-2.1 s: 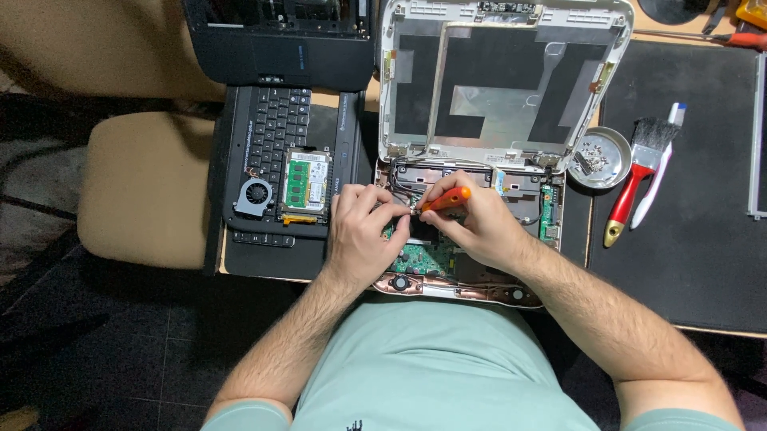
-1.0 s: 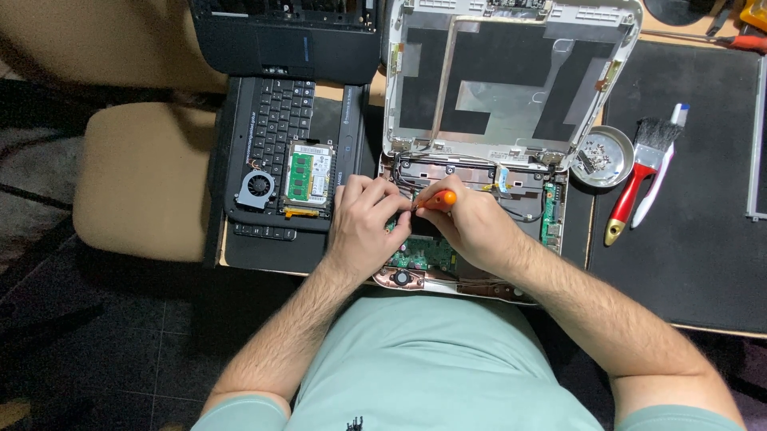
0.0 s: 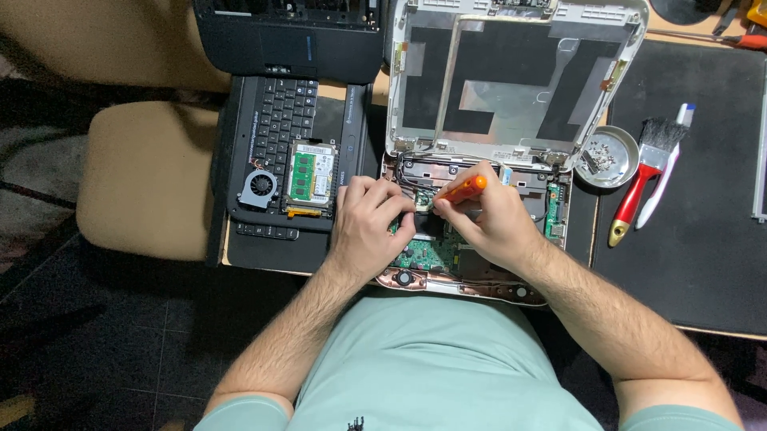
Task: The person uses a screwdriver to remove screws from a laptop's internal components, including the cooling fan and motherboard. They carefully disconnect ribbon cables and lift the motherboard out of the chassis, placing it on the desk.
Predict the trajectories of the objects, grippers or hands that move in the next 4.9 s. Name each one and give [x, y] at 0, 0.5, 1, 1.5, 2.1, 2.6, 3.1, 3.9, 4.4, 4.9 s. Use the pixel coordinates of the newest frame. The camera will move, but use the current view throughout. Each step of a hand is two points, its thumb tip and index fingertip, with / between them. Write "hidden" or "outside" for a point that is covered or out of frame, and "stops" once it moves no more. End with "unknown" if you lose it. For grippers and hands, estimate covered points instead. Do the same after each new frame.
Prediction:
red and orange screwdriver: [460, 192] [464, 186] [474, 179] [493, 179] [576, 147] [517, 168] [520, 164] [518, 165] [522, 166] [558, 199]
left hand: [406, 212]/[410, 212] [406, 212]/[410, 212] [412, 217]/[413, 215] [428, 214]/[423, 218] [422, 207]/[428, 204] [413, 207]/[426, 206] [432, 212]/[430, 214] [426, 203]/[427, 209] [421, 203]/[428, 204] [431, 224]/[435, 215]
right hand: [442, 205]/[452, 188] [445, 200]/[453, 185] [451, 196]/[460, 181] [463, 193]/[475, 175] [563, 160]/[555, 144] [501, 180]/[496, 163] [505, 174]/[501, 159] [502, 177]/[498, 160] [504, 180]/[500, 164] [519, 207]/[531, 199]

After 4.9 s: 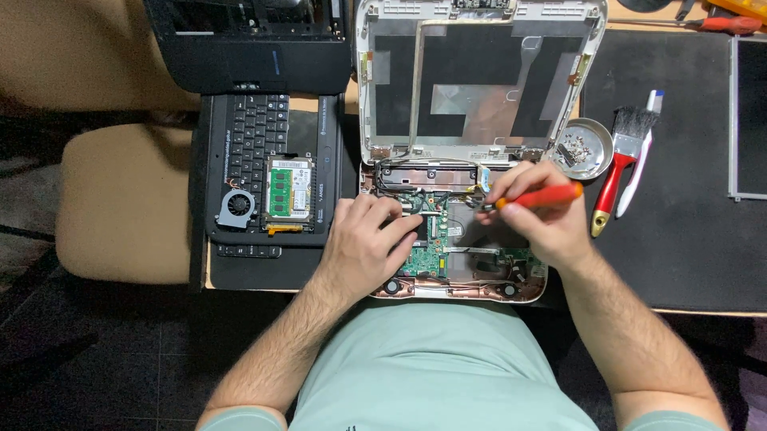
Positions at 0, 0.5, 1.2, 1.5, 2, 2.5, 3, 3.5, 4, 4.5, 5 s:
red and orange screwdriver: [535, 198] [494, 217] [491, 219] [496, 220] [485, 232] [473, 243] [466, 265] [466, 273] [467, 274] [480, 243] [469, 238]
left hand: [413, 231]/[416, 222] [424, 211]/[425, 210] stops
right hand: [497, 208]/[508, 198] [466, 217]/[474, 213] [466, 221]/[473, 213] [468, 223]/[474, 215] [460, 230]/[466, 224] [456, 238]/[460, 233] [445, 244]/[453, 244] [442, 246]/[457, 253] [442, 246]/[456, 252] [459, 240]/[465, 235] [455, 239]/[454, 228]

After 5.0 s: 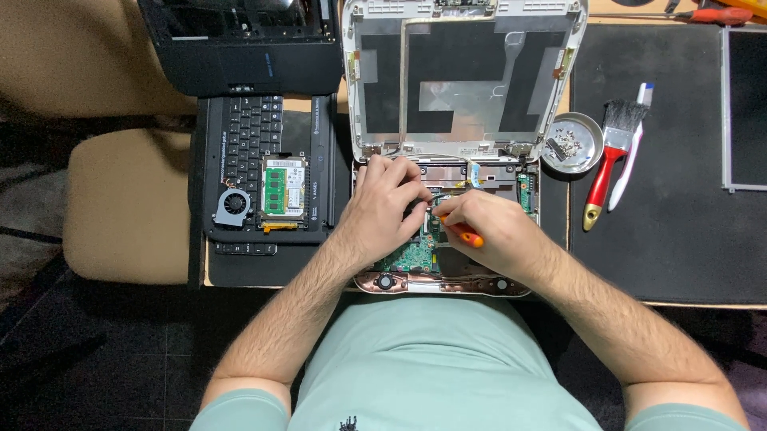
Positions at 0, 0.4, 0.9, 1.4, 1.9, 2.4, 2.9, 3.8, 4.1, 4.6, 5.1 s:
red and orange screwdriver: [461, 231] [443, 270] [474, 275] [469, 250] [446, 260] [434, 264] [412, 258] [550, 241] [538, 245] [521, 250] [485, 267]
left hand: [422, 205]/[421, 203] [430, 203]/[424, 201] [422, 188]/[425, 184] [426, 241]/[429, 238] [438, 258]/[447, 245] [434, 259]/[429, 249] [426, 256]/[409, 253] [391, 242]/[390, 225] [397, 205]/[391, 198] [437, 250]/[429, 250] [435, 256]/[429, 257]
right hand: [448, 233]/[445, 222] [436, 251]/[436, 242] [451, 265]/[455, 260] [459, 249]/[460, 253] [450, 263]/[446, 262] [437, 279]/[430, 257] [430, 287]/[431, 272] [582, 225]/[560, 226] [555, 235]/[544, 229] [483, 256]/[509, 238] [459, 264]/[468, 259]

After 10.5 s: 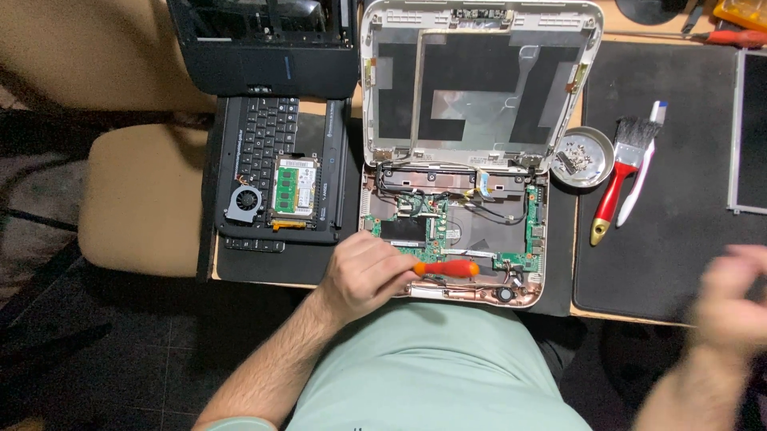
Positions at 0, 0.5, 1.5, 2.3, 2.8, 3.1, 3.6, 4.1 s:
red and orange screwdriver: [441, 268] [483, 276] [485, 248] [479, 265] [482, 258] [481, 258] [481, 261] [481, 266]
left hand: [416, 275]/[414, 266] [435, 286]/[428, 270] [438, 271]/[436, 258] stops

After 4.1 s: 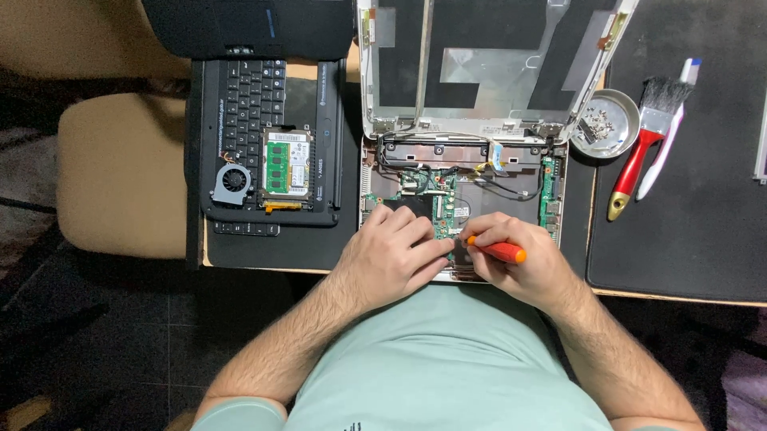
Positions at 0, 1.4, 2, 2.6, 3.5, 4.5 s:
red and orange screwdriver: [496, 248] [482, 249] [482, 247] [609, 236] [575, 233] [590, 234]
white ribbon cable with blue tip: [457, 231] [465, 230] [463, 230] [509, 233] [508, 231] [502, 241]
left hand: [449, 257]/[446, 245] [449, 257]/[446, 244] [448, 256]/[446, 245] [499, 237]/[487, 235] [498, 229]/[488, 228] [493, 236]/[482, 237]
right hand: [469, 247]/[477, 240] [469, 234]/[483, 239] [462, 236]/[480, 239] [601, 232]/[570, 241] [540, 227]/[566, 225] [559, 228]/[567, 224]

